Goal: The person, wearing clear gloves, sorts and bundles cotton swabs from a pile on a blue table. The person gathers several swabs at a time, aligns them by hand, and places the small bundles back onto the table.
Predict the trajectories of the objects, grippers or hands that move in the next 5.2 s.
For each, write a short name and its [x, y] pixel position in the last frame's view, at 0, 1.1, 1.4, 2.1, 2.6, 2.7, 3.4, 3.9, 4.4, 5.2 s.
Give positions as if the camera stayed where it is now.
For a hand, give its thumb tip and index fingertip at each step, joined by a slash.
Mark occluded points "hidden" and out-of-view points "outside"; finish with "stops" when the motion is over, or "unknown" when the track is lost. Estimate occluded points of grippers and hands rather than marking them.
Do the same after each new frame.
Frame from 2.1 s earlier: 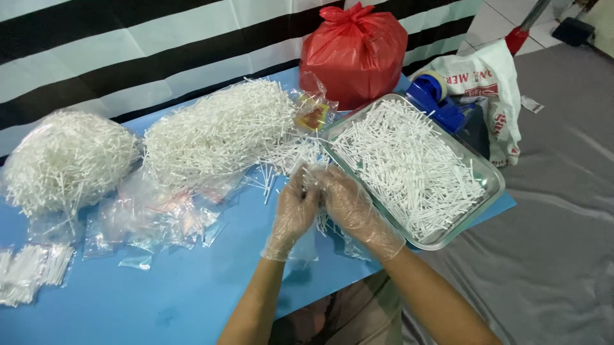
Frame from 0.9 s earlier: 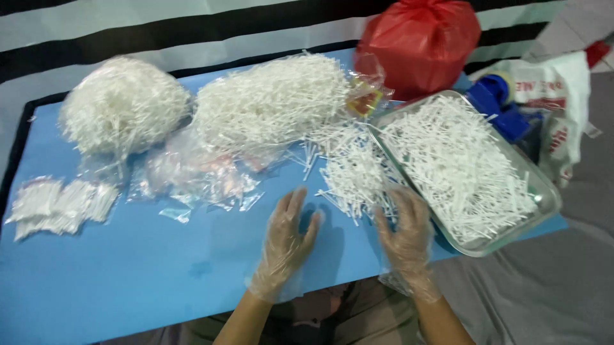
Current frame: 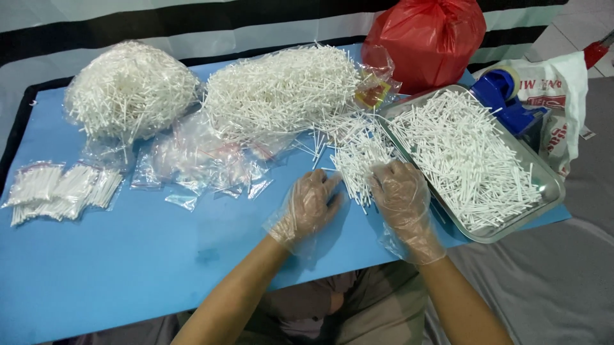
small bundle of white cotton swabs: hidden hidden hidden [375, 133] [299, 161] [296, 157] [298, 150] [294, 146] [294, 152] [291, 158]
left hand: [339, 196]/[342, 177] [322, 184]/[326, 173] [319, 185]/[320, 172] [321, 175]/[323, 163] [284, 145]/[292, 150] [277, 142]/[290, 150] [296, 155]/[302, 163] [294, 151]/[299, 158] [293, 156]/[296, 158] [295, 156]/[298, 164]
right hand: [370, 177]/[373, 171] [368, 164]/[376, 156] [372, 163]/[379, 151] [370, 141]/[370, 137] [292, 146]/[294, 148] [295, 136]/[295, 139] [305, 135]/[302, 141] [298, 141]/[302, 150] [299, 143]/[302, 154] [288, 153]/[291, 162]

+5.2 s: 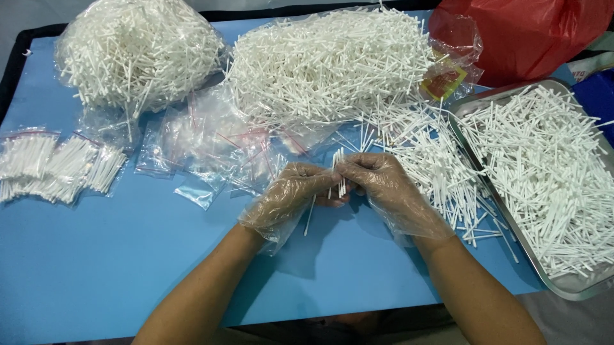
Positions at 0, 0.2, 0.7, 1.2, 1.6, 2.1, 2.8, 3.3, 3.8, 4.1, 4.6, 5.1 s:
small bundle of white cotton swabs: [339, 172] [339, 174] [348, 168] [305, 220] [315, 198] [342, 202] [339, 205] [323, 202] stops
left hand: [346, 173]/[346, 180] [345, 173]/[344, 182] [330, 151]/[337, 166] [293, 136]/[336, 166] [304, 137]/[314, 148] [317, 198]/[316, 199] [353, 244]/[328, 227] [284, 196]/[267, 207] [258, 173]/[256, 186] [256, 172]/[256, 177] [264, 164]/[266, 167] [234, 132]/[238, 151]
right hand: [335, 165]/[337, 175] [337, 168]/[339, 180] [342, 163]/[346, 172] [297, 219]/[305, 214] [329, 210]/[327, 207] [355, 196]/[352, 188] [349, 209]/[347, 206] [342, 202]/[342, 198] [336, 201]/[339, 194] stops

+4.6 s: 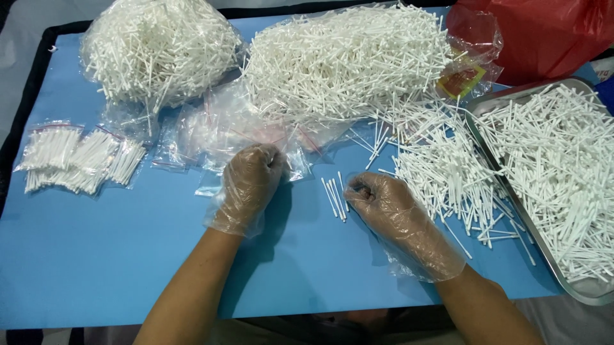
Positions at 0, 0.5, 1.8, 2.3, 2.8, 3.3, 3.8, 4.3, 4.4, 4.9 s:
small bundle of white cotton swabs: [335, 197] [335, 197] [337, 200] [355, 200] stops
small bundle of white cotton swabs: hidden hidden hidden hidden hidden hidden [475, 198] [470, 185] [468, 184] [479, 176]
left hand: [276, 160]/[277, 163] [248, 127]/[251, 146] [344, 222]/[323, 193] [377, 266]/[374, 262] [416, 236]/[391, 240] [416, 236]/[388, 247] [413, 236]/[388, 245] [412, 239]/[391, 246] [416, 239]/[395, 247] [413, 239]/[397, 246]
right hand: [345, 195]/[350, 188] [345, 197]/[349, 190] [345, 209]/[343, 205] [421, 255]/[424, 236] [450, 223]/[474, 212] [450, 197]/[472, 202] [476, 200]/[481, 201] [467, 185]/[478, 184] [463, 182]/[477, 184] [472, 180]/[477, 191]

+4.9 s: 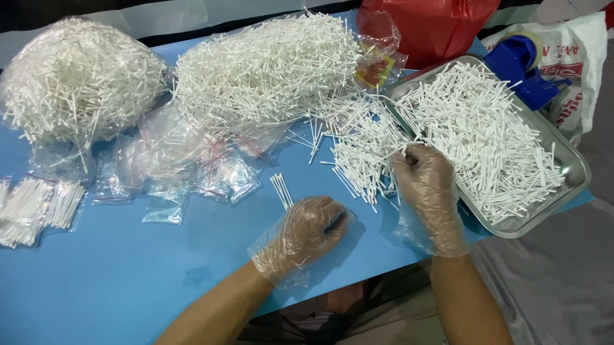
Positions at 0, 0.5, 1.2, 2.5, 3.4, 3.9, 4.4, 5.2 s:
small bundle of white cotton swabs: [399, 152] [406, 143] [385, 149] [366, 167] [344, 185] [340, 188] stops
left hand: [348, 216]/[335, 226] [341, 213]/[335, 218] [341, 188]/[337, 177] [375, 179]/[368, 186] [346, 177]/[350, 191] [344, 187]/[349, 196] [344, 183]/[344, 202] [341, 185]/[342, 200]
right hand: [394, 157]/[401, 166] [405, 145]/[404, 157] [381, 155]/[382, 147] [360, 158]/[363, 156] [363, 142]/[350, 139] [344, 165]/[342, 173] [331, 172]/[340, 187] [334, 169]/[341, 188]

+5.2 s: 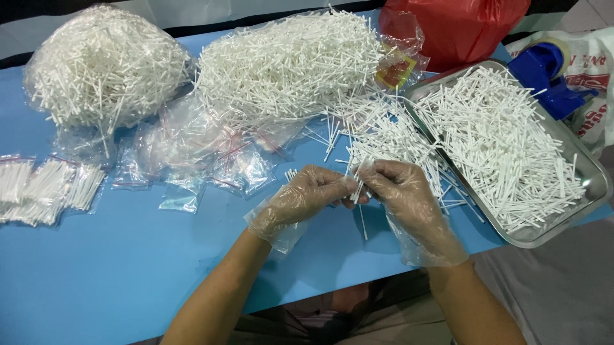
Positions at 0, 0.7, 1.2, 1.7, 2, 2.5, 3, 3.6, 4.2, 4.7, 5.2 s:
small bundle of white cotton swabs: [356, 186] [356, 188] [334, 184] [303, 188] [295, 186] [303, 185] stops
small bundle of white cotton swabs: hidden hidden hidden hidden hidden hidden hidden hidden [428, 138] [377, 185] [372, 184]
left hand: [358, 184]/[358, 199] [364, 193]/[361, 208] [302, 194]/[303, 187] [282, 210]/[280, 210] [286, 210]/[281, 208] [293, 214]/[294, 202] [362, 206]/[361, 210] [357, 171]/[362, 181] [363, 169]/[370, 177] [373, 176]/[375, 181] [378, 183]/[373, 184]
right hand: [352, 167]/[358, 186] [343, 183]/[354, 200] [328, 186]/[332, 193] [310, 185]/[313, 182] [302, 200]/[306, 191] [354, 230]/[370, 215] [359, 211]/[358, 215] [386, 160]/[411, 135] [424, 136]/[427, 150] [375, 163]/[387, 182] [363, 171]/[367, 154]

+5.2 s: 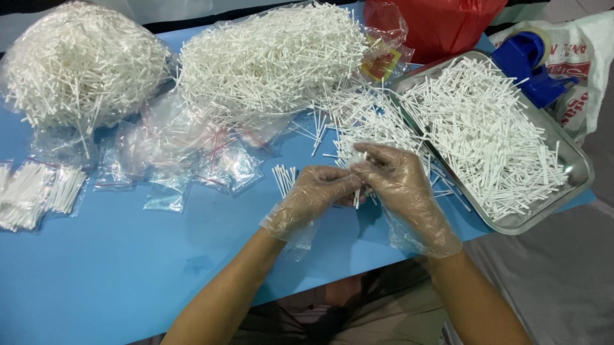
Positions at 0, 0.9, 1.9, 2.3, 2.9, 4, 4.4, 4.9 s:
small bundle of white cotton swabs: [359, 182] [349, 185] [325, 164] [324, 163] [325, 163] [331, 164] [345, 163] [341, 166]
left hand: [365, 181]/[360, 181] [355, 174]/[355, 175] [327, 159]/[330, 161] [326, 159]/[331, 161] [327, 160]/[333, 163] [332, 161]/[335, 167] [350, 158]/[353, 161] [338, 150]/[342, 151]
right hand: [350, 169]/[353, 151] [357, 190]/[353, 201] [371, 155]/[378, 152] [375, 160]/[381, 159] [378, 155]/[381, 159] [368, 153]/[374, 156] [357, 160]/[359, 161] [369, 162]/[355, 173]

